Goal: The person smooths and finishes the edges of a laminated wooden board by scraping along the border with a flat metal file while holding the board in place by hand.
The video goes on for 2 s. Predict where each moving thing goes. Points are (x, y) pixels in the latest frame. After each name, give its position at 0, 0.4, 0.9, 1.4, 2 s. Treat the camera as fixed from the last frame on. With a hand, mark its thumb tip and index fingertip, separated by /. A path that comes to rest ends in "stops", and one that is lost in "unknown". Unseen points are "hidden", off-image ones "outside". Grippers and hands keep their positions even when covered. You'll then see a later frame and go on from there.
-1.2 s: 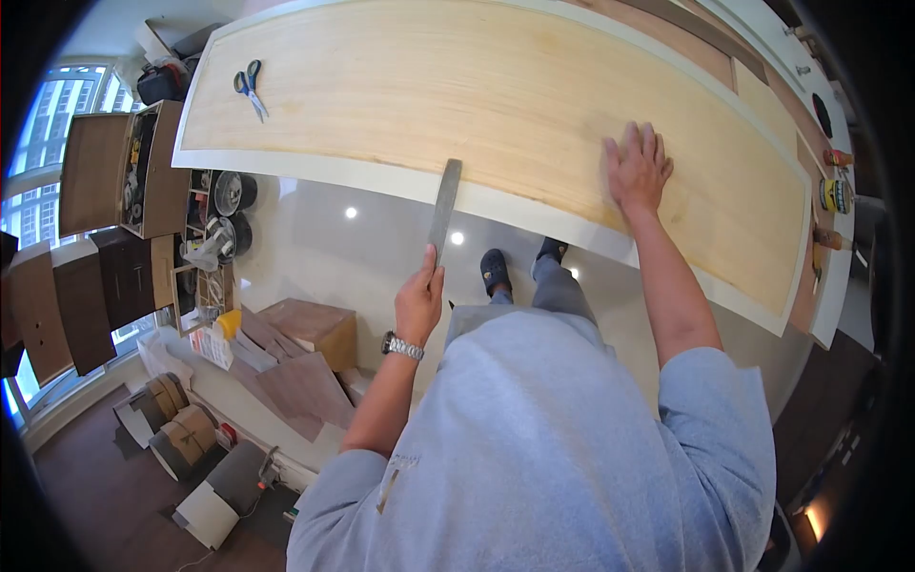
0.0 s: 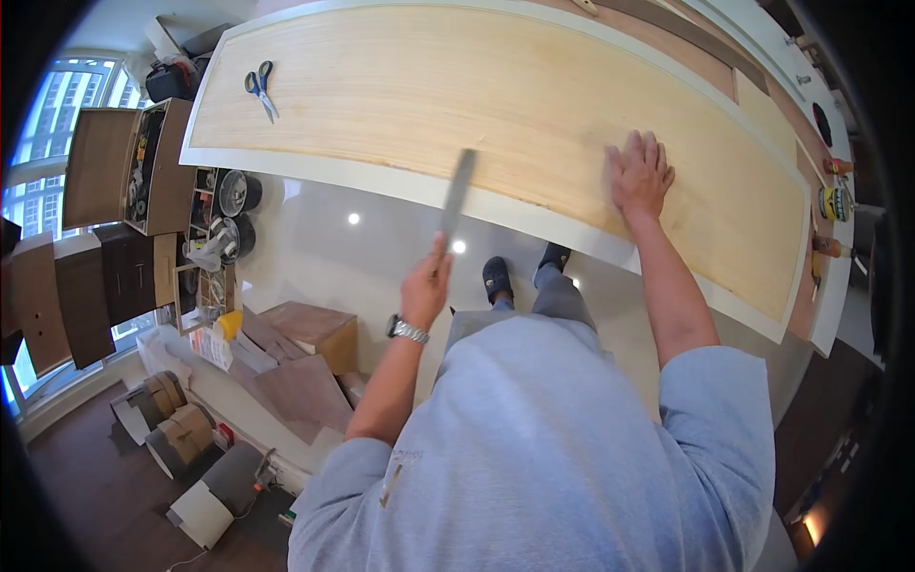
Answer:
flat metal file: (457, 196) (477, 187) (475, 203) (453, 209) (468, 184)
left hand: (450, 255)/(442, 228) (463, 250)/(457, 222) (467, 266)/(459, 237) (454, 266)/(445, 238) (466, 252)/(458, 222)

